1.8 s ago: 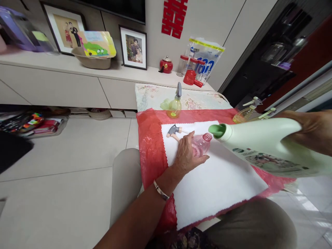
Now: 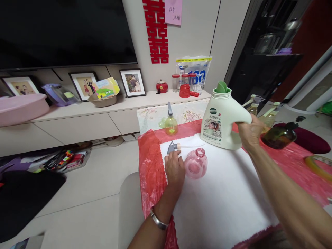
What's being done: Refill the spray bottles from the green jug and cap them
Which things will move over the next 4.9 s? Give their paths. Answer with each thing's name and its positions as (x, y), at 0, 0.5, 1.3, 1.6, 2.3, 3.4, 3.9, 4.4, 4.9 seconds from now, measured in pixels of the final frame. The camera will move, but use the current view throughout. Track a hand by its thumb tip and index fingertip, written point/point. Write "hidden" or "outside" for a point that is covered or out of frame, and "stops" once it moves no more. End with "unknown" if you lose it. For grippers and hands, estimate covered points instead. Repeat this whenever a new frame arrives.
pale green detergent jug: (223, 120) (224, 123) (236, 125) stops
grey and pink spray head: (173, 147) (173, 147) (173, 147) (173, 147) (173, 146) hidden (225, 152) (239, 160) (330, 145)
left hand: (177, 158)/(182, 153) (178, 159)/(182, 154) (177, 160)/(178, 155) (174, 160)/(173, 156) (177, 157)/(177, 161) unknown
right hand: (236, 120)/(237, 117) (237, 124)/(238, 122) (268, 153)/(266, 142) (265, 155)/(260, 144) (253, 160)/(248, 148) (249, 164)/(241, 153) (240, 180)/(218, 165) (245, 176)/(230, 163) outside/(331, 155)

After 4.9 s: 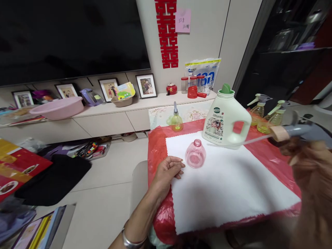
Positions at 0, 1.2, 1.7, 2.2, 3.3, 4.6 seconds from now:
grey and pink spray head: (303, 133) (203, 132) (203, 135) stops
left hand: (185, 164)/(181, 161) (190, 153)/(189, 144) (198, 152)/(196, 140) (200, 144)/(197, 137) (198, 141)/(195, 140) (197, 147)/(196, 139)
right hand: (298, 138)/(305, 142) (201, 136)/(206, 134) (204, 140)/(206, 134) (201, 142)/(206, 140) (199, 143)/(197, 144) (197, 144)/(196, 141)

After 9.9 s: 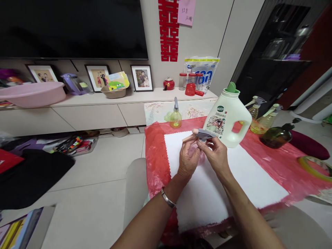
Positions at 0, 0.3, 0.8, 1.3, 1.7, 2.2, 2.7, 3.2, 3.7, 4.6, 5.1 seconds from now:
left hand: (200, 146)/(198, 137) (200, 146)/(199, 138) (198, 148)/(198, 137) (199, 147)/(198, 138) (199, 148)/(198, 138) (199, 148)/(198, 137) (199, 148)/(198, 137) (201, 149)/(197, 137) (201, 149)/(196, 136) (207, 156)/(193, 138) (209, 159)/(194, 138)

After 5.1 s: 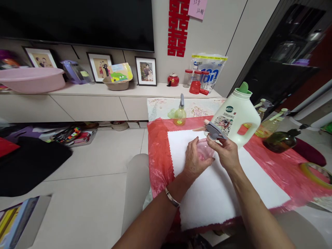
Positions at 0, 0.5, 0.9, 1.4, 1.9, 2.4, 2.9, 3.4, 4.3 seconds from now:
clear pink bottle: (204, 149) (212, 140) (213, 142) (209, 139) (206, 144) (211, 149) (237, 160) (291, 159) (293, 160)
grey and pink spray head: (214, 131) (233, 114) (233, 111) (231, 110) (233, 124) (250, 129) (295, 138) outside (329, 143)
left hand: (214, 159)/(199, 137) (213, 153)/(204, 136) (210, 151)/(207, 138) (208, 150)/(201, 135) (214, 159)/(198, 137) (216, 164)/(204, 141) (214, 162)/(206, 149) (213, 161)/(207, 152) (187, 165)/(188, 160)
right hand: (208, 141)/(209, 136) (224, 126)/(224, 122) (226, 123)/(225, 122) (209, 139)/(214, 122) (213, 140)/(214, 133) (222, 139)/(220, 136) (251, 148)/(244, 145) (312, 146)/(309, 145) (307, 146)/(307, 151)

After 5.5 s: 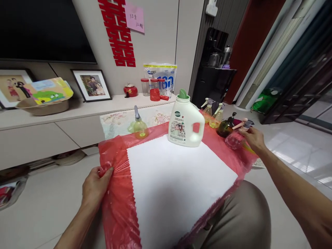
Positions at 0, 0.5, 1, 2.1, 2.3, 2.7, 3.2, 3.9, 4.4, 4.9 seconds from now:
yellow spray bottle with grey head: (140, 126) (140, 126) (140, 126) (139, 126) (140, 122) (151, 137) (161, 156) (164, 159) stops
left hand: (113, 168)/(107, 171) (109, 170)/(106, 171) (115, 149)/(112, 148) (112, 149)/(110, 143) (114, 148)/(109, 142) (108, 151)/(101, 143) (165, 166)/(154, 149) (172, 169)/(158, 152) stops

